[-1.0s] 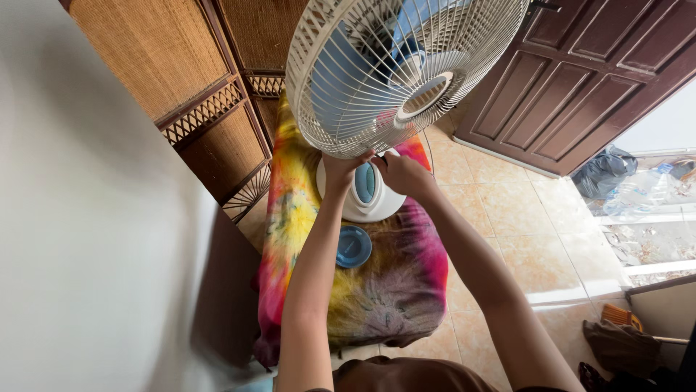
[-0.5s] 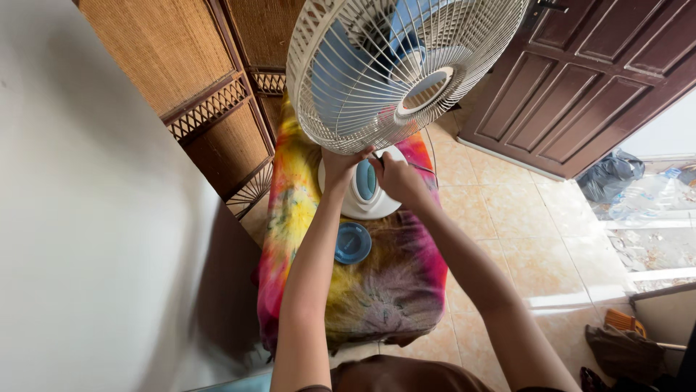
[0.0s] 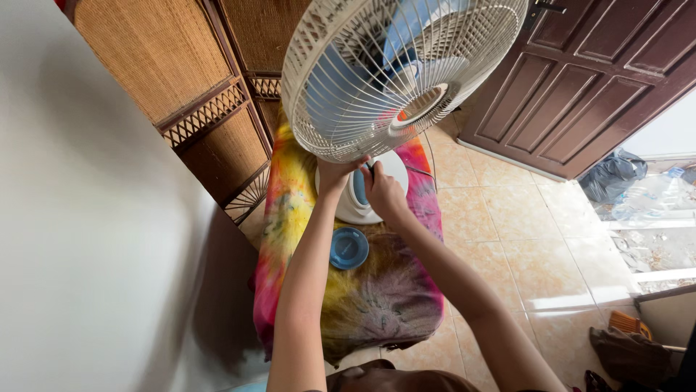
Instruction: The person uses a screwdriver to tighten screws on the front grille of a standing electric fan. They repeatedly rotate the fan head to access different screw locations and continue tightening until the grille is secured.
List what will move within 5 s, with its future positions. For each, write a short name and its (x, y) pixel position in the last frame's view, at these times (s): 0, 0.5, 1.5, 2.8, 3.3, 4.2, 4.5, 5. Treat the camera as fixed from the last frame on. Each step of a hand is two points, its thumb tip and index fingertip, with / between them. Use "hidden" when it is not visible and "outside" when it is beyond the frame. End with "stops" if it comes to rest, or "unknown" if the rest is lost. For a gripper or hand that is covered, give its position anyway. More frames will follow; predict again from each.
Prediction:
black-handled screwdriver: (370, 169) (368, 169) (389, 167) (396, 155) (389, 167) (393, 172) (406, 184) (403, 218)
white electric fan with blue blades: (382, 97) (380, 95) (376, 103) stops
left hand: (368, 157)/(352, 134) (364, 156)/(348, 132) (365, 159)/(353, 137) (376, 153)/(345, 125) (373, 159)/(353, 133) (366, 160)/(352, 137) (365, 159)/(346, 131) (392, 192)/(399, 192)
right hand: (363, 171)/(374, 173) (361, 168)/(373, 172) (384, 166)/(395, 172) (386, 157)/(395, 158) (383, 163)/(388, 172) (386, 169)/(393, 169) (402, 180)/(405, 183) (396, 216)/(405, 209)

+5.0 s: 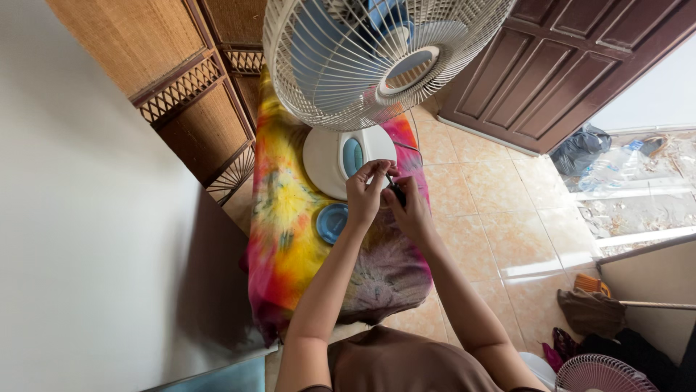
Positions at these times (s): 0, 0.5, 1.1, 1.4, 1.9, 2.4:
black-handled screwdriver: (396, 191) (390, 191) (379, 211) (380, 212) (383, 222) (383, 222)
left hand: (385, 167)/(391, 167) (386, 166)/(395, 171) (362, 192)/(350, 185) (343, 199)/(341, 195) outside outside
right hand: (389, 191)/(397, 184) (390, 192)/(385, 196) (377, 214)/(386, 208) (373, 221)/(388, 205) (419, 243)/(423, 225) unknown

